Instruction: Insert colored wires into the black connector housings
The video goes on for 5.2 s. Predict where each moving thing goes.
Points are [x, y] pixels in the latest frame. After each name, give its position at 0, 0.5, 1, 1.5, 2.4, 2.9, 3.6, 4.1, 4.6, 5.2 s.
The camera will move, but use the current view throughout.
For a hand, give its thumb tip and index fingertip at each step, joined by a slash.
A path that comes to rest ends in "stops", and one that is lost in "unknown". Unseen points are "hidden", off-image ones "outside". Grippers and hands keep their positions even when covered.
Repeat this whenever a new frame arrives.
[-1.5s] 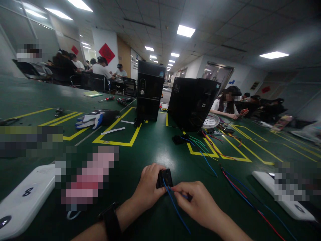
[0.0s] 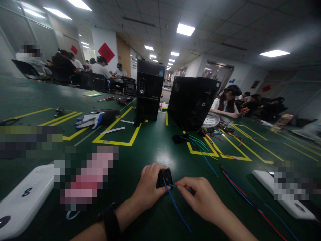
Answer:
blue wire: [182, 187] [179, 191] [180, 192] [176, 190] [218, 161] [197, 139] [194, 139] [192, 140] hidden hidden
blue wire: [176, 208] [176, 207] [176, 206] [176, 205] [177, 206] [174, 200] [174, 200] [174, 200] [176, 202] [175, 199]
right hand: [180, 187]/[175, 190] [174, 191]/[172, 197] [178, 192]/[174, 195] [176, 189]/[171, 188] [214, 152]/[215, 141] [185, 135]/[185, 131] [182, 137]/[183, 136] [180, 140]/[180, 137] [179, 139]/[180, 136] [165, 194]/[165, 187]

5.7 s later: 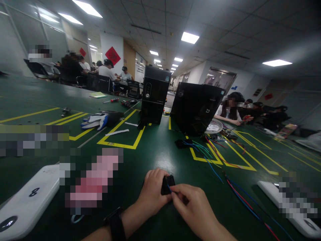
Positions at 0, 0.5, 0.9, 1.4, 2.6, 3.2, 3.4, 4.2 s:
blue wire: [182, 199] [188, 192] [183, 199] [189, 194] [191, 193] [186, 202] [184, 205] [191, 191]
right hand: [174, 194]/[169, 192] [181, 188]/[175, 188] [173, 195]/[169, 198] [182, 191]/[177, 193] [183, 191]/[178, 192] [176, 199]/[171, 199] [173, 201]/[169, 207] [183, 188]/[178, 190]

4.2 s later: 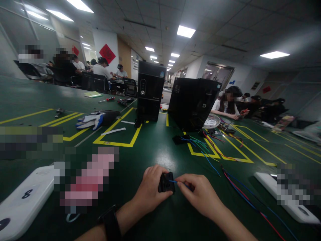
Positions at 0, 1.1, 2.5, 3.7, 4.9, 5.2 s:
blue wire: [188, 185] [186, 195] [183, 197] [180, 203] [188, 193] [181, 198]
right hand: [180, 183]/[175, 185] [179, 192]/[174, 196] [178, 195]/[172, 196] [171, 199]/[169, 203] [178, 188]/[175, 191] [174, 194]/[170, 194]

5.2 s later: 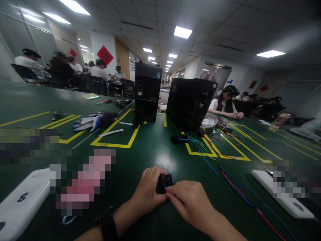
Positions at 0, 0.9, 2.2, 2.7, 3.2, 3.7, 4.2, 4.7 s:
blue wire: [178, 197] [176, 197] [182, 188] [181, 192] [183, 191] [182, 194] [177, 193] [179, 190]
right hand: [171, 193]/[166, 193] [170, 195]/[166, 194] [176, 185]/[173, 186] [176, 190]/[174, 192] [178, 187]/[173, 189] [175, 190]/[172, 194] [173, 189]/[167, 189] [178, 184]/[172, 182]

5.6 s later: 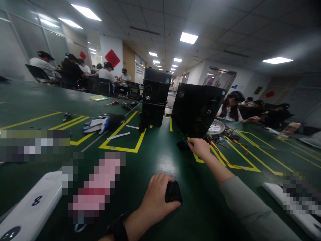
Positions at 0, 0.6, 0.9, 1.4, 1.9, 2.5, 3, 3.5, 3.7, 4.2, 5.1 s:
black connector housing: [174, 192] [173, 192] [173, 192] [173, 192] [174, 192] [168, 158] [173, 146] stops
black connector housing with red wires: hidden hidden hidden hidden hidden hidden hidden [207, 138] [208, 139] [210, 131] [173, 193]
blue wire: hidden hidden hidden hidden hidden hidden hidden hidden hidden [232, 142] [199, 218]
left hand: [177, 203]/[174, 186] [179, 205]/[174, 185] [179, 206]/[174, 184] [179, 207]/[174, 184] [180, 210]/[174, 178] [162, 176]/[164, 166] [163, 176]/[166, 169] [164, 176]/[168, 170] [165, 177]/[168, 171] [167, 179]/[167, 170] [176, 200]/[174, 184]
right hand: [188, 143]/[190, 142] [185, 146]/[187, 143] [186, 146]/[187, 143] [183, 144]/[184, 141] [181, 145]/[180, 141] [172, 166]/[166, 152] [191, 136]/[193, 131] [213, 144]/[215, 143] [216, 144]/[218, 143] [233, 145]/[228, 142] [202, 233]/[191, 223]

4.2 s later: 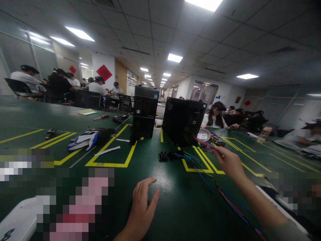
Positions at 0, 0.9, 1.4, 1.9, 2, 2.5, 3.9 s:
black connector housing with red wires: [194, 141] [161, 205] stops
blue wire: [213, 149] [187, 227] [184, 230] [178, 216] [178, 216] [183, 205] [182, 211]
left hand: [156, 191]/[156, 182] [166, 213]/[164, 196] [165, 211]/[165, 197] [164, 210]/[164, 196] [164, 210]/[164, 197] [166, 212]/[165, 198] [166, 212]/[165, 198]
right hand: [214, 152]/[210, 150] [188, 240]/[179, 234] [172, 218]/[170, 212] [170, 214]/[167, 217] [170, 213]/[168, 218] [176, 203]/[172, 207] [175, 211]/[175, 219]

